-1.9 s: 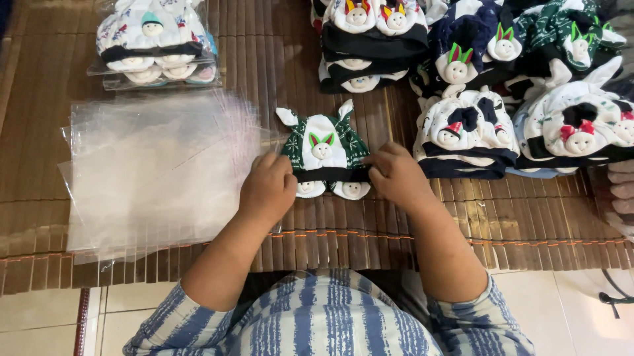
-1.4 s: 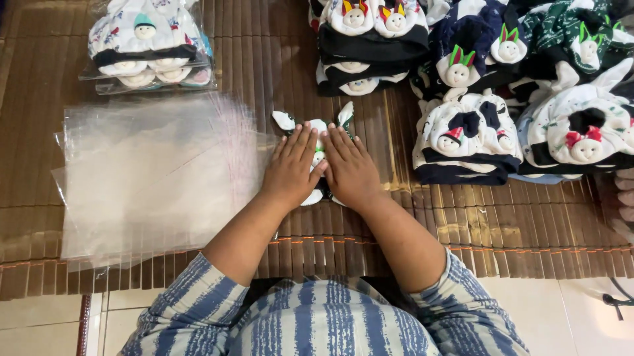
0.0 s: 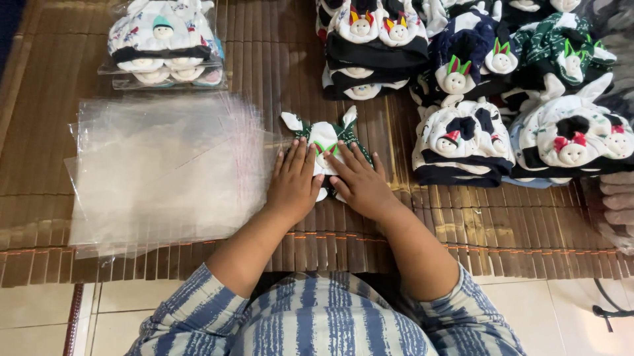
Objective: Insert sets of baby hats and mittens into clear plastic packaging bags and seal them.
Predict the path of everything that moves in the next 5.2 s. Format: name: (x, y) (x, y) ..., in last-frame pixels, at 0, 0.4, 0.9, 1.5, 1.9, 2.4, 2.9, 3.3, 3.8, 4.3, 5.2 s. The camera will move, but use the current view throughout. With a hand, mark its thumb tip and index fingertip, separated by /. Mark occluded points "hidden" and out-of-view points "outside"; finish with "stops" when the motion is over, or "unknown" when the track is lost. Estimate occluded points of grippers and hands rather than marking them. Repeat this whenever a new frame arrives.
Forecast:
green and white baby hat and mittens set: (326, 160) (326, 160) (328, 162) (329, 152) (328, 155) (325, 155) (327, 154) (343, 151) (359, 149) (371, 147) (410, 145)
clear plastic packaging bag: hidden hidden hidden hidden hidden (182, 171) (180, 172) (190, 161) (192, 166) (209, 167) (274, 148)
left hand: (322, 175)/(314, 146) (295, 169)/(274, 163) (309, 162)/(282, 156) (320, 167)/(327, 139) (313, 190)/(315, 150) (227, 165)/(206, 142) (219, 160)/(218, 159) (176, 122)/(176, 121) (228, 155)/(228, 162) (285, 191)/(277, 185) (319, 184)/(319, 163)
right hand: (332, 179)/(326, 155) (361, 166)/(379, 167) (347, 167)/(375, 165) (342, 168)/(351, 145) (315, 173)/(340, 141) (326, 180)/(335, 147) (334, 177)/(343, 147) (353, 166)/(363, 139) (369, 160)/(381, 134) (381, 161)/(394, 135) (423, 174)/(444, 139)

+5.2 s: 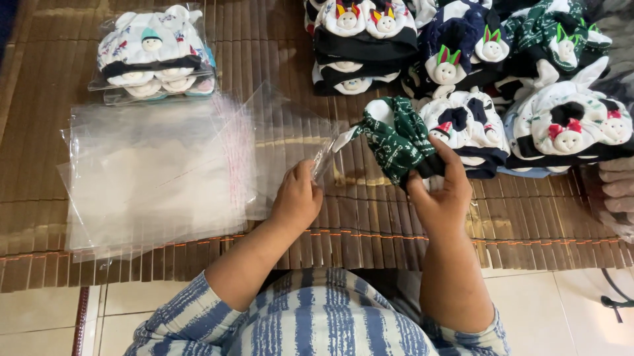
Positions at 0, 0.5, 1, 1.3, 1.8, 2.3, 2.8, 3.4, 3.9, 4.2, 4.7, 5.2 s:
green and white baby hat and mittens set: (401, 143) (368, 203) (357, 193) (354, 184) (349, 182) (341, 176) (338, 172) (331, 166) (322, 158) (320, 156) (323, 152) (325, 153)
clear plastic packaging bag: (266, 150) (282, 152) (281, 148) (283, 149) (289, 146) (298, 140) (307, 142) (305, 149) (305, 143) (306, 142) (311, 143) (312, 144)
left hand: (314, 185)/(313, 164) (317, 198)/(315, 155) (310, 192)/(323, 150) (308, 183)/(315, 158) (321, 172)/(323, 164) (328, 182)/(331, 170) (347, 203)/(356, 192) (344, 202)/(353, 189) (336, 189)/(331, 159) (343, 189)/(348, 157) (341, 191)/(351, 161) (352, 198)/(363, 171)
right hand: (417, 172)/(437, 137) (402, 225)/(394, 192) (379, 215)/(375, 184) (377, 199)/(379, 169) (365, 199)/(374, 171) (354, 201)/(370, 176) (354, 202)/(376, 181) (340, 205)/(357, 185) (332, 188)/(346, 159) (330, 190)/(342, 160) (328, 187)/(334, 160) (324, 193)/(328, 170)

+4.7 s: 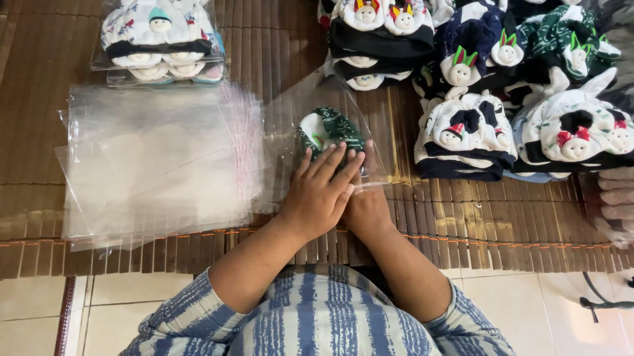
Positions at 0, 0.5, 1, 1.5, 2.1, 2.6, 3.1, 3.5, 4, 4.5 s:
green and white baby hat and mittens set: (333, 145) (334, 147) (329, 140) (324, 134) (318, 129) (319, 128) (317, 129) (317, 131) (320, 150) (318, 151)
clear plastic packaging bag: (326, 136) (325, 136) (325, 135) (323, 134) (319, 133) (322, 135) (323, 143) (320, 145) (320, 162) (320, 166)
left hand: (351, 186)/(364, 156) (361, 194)/(374, 167) (362, 195)/(373, 164) (367, 191)/(373, 163) (367, 194)/(375, 167) (364, 204)/(374, 171) (282, 171)/(268, 144) (281, 168)/(264, 140) (266, 167)/(257, 139) (270, 150)/(265, 135)
right hand: (336, 181)/(344, 154) (331, 187)/(337, 165) (324, 190)/(320, 157) (316, 175)/(304, 157) (305, 178)/(298, 151) (316, 187)/(308, 163) (383, 145)/(385, 139) (371, 158)/(375, 157) (370, 195)/(372, 194) (367, 148)/(369, 151)

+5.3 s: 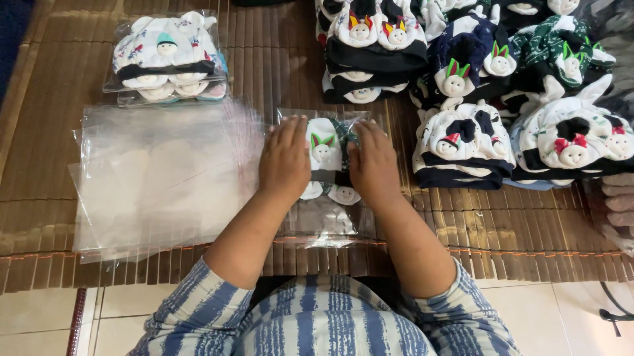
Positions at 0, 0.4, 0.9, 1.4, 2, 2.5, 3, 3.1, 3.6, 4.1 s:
left hand: (306, 148)/(305, 120) (322, 153)/(321, 122) (323, 151)/(319, 123) (322, 151)/(319, 124) (323, 153)/(320, 123) (323, 153)/(316, 124) (324, 169)/(324, 141) (323, 171)/(324, 141) stops
right hand: (351, 142)/(356, 125) (326, 155)/(327, 125) (327, 154)/(326, 127) (327, 153)/(325, 127) (328, 154)/(331, 126) (328, 155)/(331, 127) (329, 167)/(329, 135) (329, 171)/(327, 141) (328, 173)/(326, 146) (330, 172)/(332, 143)

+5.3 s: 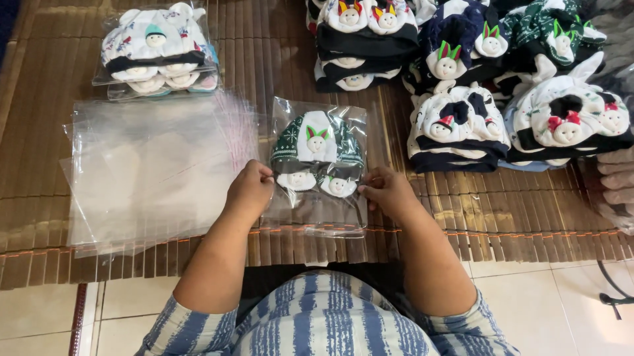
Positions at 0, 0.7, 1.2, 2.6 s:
green and white baby hat and mittens set: (317, 154) (321, 142) (332, 132) (325, 154)
clear plastic packaging bag: (317, 167) (323, 156) (332, 147) (326, 155)
left hand: (270, 180)/(268, 177) (278, 156)/(267, 143) (280, 135)/(260, 108) (270, 202)/(283, 180)
right hand: (361, 189)/(365, 181) (378, 162)/(380, 144) (394, 142)/(396, 117) (391, 197)/(382, 195)

